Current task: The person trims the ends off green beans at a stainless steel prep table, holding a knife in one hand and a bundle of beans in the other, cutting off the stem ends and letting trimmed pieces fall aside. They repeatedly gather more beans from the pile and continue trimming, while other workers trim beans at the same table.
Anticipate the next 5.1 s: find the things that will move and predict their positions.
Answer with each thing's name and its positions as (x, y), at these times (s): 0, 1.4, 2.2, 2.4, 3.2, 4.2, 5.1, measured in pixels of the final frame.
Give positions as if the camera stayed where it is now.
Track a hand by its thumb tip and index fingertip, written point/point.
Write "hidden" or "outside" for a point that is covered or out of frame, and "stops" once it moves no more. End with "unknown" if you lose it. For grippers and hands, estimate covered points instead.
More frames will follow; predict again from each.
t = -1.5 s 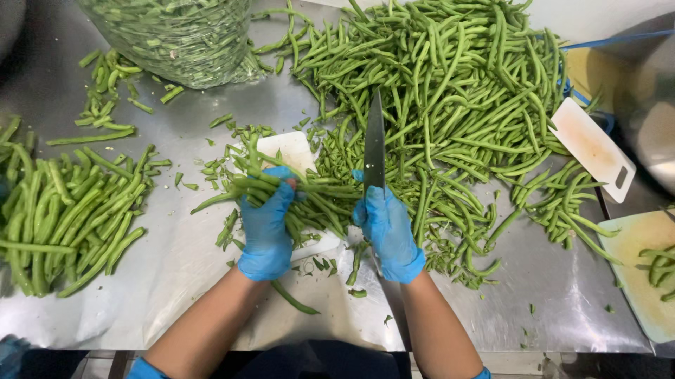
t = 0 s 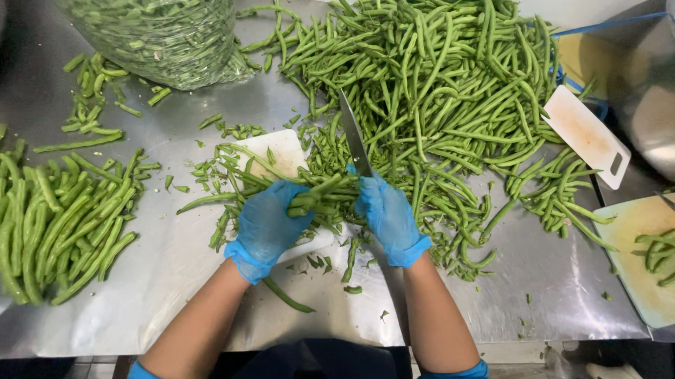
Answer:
large kitchen knife: (358, 151) (357, 166) (440, 129) (425, 132) (364, 155) (333, 144) (350, 176)
bundle of green beans: (308, 197) (303, 188) outside hidden hidden hidden hidden
bundle of green beans: hidden hidden hidden hidden (323, 193) (264, 197) (296, 194)
left hand: (312, 211)/(309, 191) (313, 183)/(317, 170) (36, 198)/outside (44, 195)/outside (313, 206)/(318, 187) (260, 203)/(262, 189) (285, 189)/(296, 180)
right hand: (367, 181)/(358, 177) (359, 192)/(339, 208) (438, 144)/(415, 160) (426, 148)/(410, 158) (374, 181)/(356, 179) (344, 173)/(332, 197) (362, 192)/(347, 212)

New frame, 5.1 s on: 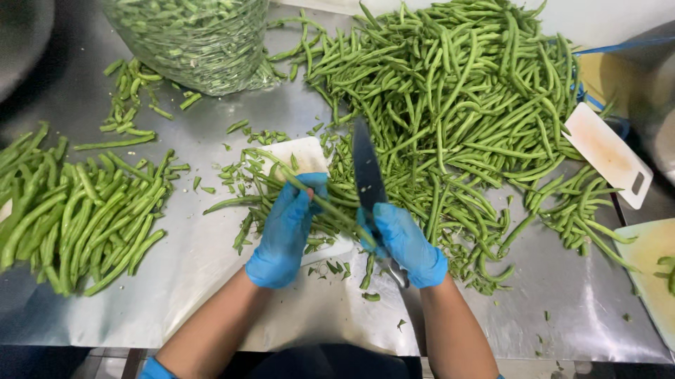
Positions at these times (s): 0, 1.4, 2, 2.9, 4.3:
large kitchen knife: (369, 184) (380, 168) (406, 164) (397, 161) (367, 175)
bundle of green beans: (316, 200) (347, 216) (299, 194) (280, 185) (331, 215)
left hand: (306, 194)/(317, 186) (338, 227)/(346, 208) (312, 201)/(315, 188) (273, 187)/(280, 175) (327, 222)/(344, 202)
right hand: (381, 200)/(365, 220) (386, 187)/(361, 206) (394, 190)/(377, 173) (393, 188)/(377, 191) (380, 191)/(355, 211)

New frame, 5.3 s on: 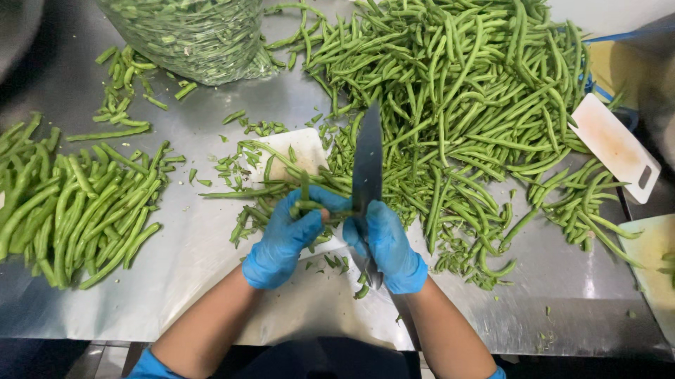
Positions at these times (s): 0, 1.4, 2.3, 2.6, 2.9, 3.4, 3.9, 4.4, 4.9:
large kitchen knife: (367, 177) (364, 166) (359, 170) (360, 171) (393, 155) (371, 168) (359, 176) (417, 147) (423, 142)
bundle of green beans: (311, 206) (313, 200) (333, 215) (331, 211) (296, 191) (296, 205) (319, 216) (266, 205) hidden
left hand: (326, 208)/(333, 201) (319, 213)/(325, 193) (346, 238)/(348, 226) (342, 223)/(350, 201) (312, 190)/(313, 180) (315, 193)/(314, 189) (334, 207)/(341, 196) (279, 210)/(274, 200) (104, 196)/(23, 150)
right hand: (370, 209)/(341, 227) (376, 195)/(359, 182) (367, 197)/(348, 224) (374, 195)/(344, 207) (404, 174)/(378, 192) (386, 195)/(362, 179) (367, 204)/(337, 209) (415, 168)/(400, 176) (421, 159)/(407, 169)

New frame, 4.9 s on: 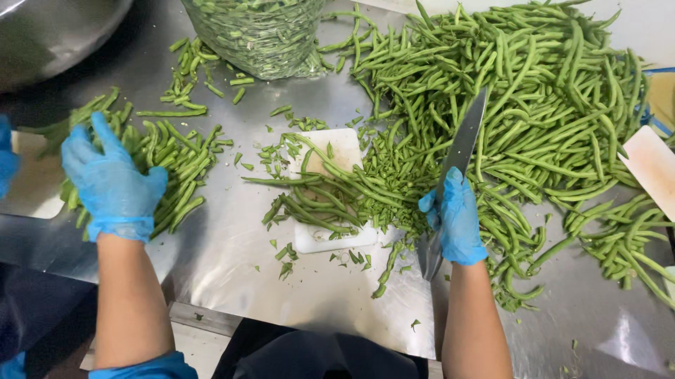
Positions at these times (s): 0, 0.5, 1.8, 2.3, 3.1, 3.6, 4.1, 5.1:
large kitchen knife: (460, 155) (446, 156) (429, 167) (420, 170) (419, 171) (383, 180) (485, 158) (377, 167)
bundle of green beans: hidden hidden (370, 200) (370, 204) (355, 188) (355, 203) (332, 223) (349, 213)
left hand: (158, 168)/(102, 117) (300, 182)/(305, 177) (371, 218)/(377, 179) (371, 211)/(378, 191) (345, 187)/(354, 179) (360, 201)/(372, 181) (327, 228)/(326, 221) (342, 220)/(357, 189)
right hand: (455, 171)/(439, 180) (438, 180)/(424, 174) (428, 190)/(398, 206) (433, 189)/(401, 203) (416, 197)/(390, 202) (391, 209)/(379, 225) (470, 181)/(450, 169) (388, 197)/(374, 197)

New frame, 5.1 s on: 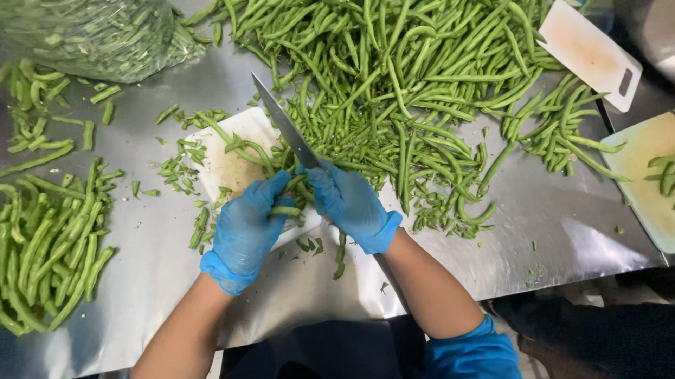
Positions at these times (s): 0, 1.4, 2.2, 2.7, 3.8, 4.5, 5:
large kitchen knife: (296, 142) (322, 129) (324, 126) (355, 115) (323, 125) (290, 159) (451, 85)
bundle of green beans: (287, 200) (234, 180) (258, 193) (252, 185) (265, 195) (300, 218) (217, 187)
left hand: (283, 210)/(285, 172) (237, 169)/(248, 161) (257, 187)/(261, 173) (259, 189)/(264, 171) (275, 192)/(263, 155) (291, 216)/(293, 202) (225, 171)/(217, 169)
right hand: (317, 172)/(307, 173) (337, 155)/(321, 174) (334, 157)/(320, 158) (330, 158)/(343, 125) (337, 154)/(331, 155) (308, 181)/(305, 186) (429, 109)/(403, 102)

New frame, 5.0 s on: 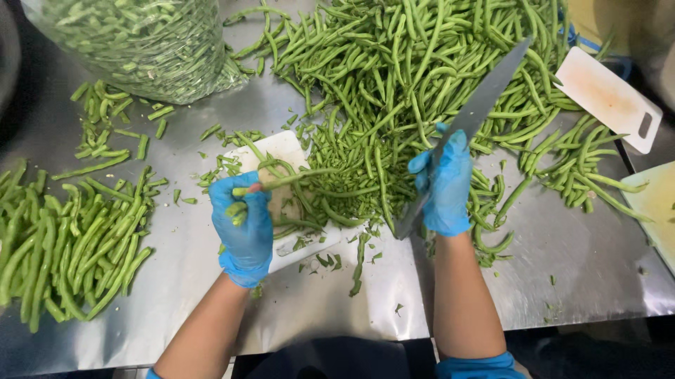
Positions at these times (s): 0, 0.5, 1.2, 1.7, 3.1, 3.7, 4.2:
large kitchen knife: (470, 119) (333, 168) (329, 175) (400, 130) (348, 158) (346, 157) (328, 171)
bundle of green beans: (248, 200) (279, 204) (297, 203) (93, 208) hidden hidden hidden
bundle of green beans: hidden hidden hidden hidden (326, 204) (299, 196) (309, 204)
left hand: (256, 185)/(249, 183) (293, 196)/(291, 196) (311, 196)/(322, 182) (111, 214)/(88, 198) (324, 215)/(324, 194) (293, 202)/(288, 190) (306, 202)/(311, 175)
right hand: (449, 140)/(424, 132) (341, 197)/(325, 184) (344, 203)/(325, 217) (393, 151)/(389, 158) (363, 175)/(349, 201) (361, 176)/(354, 194) (345, 190)/(344, 214)

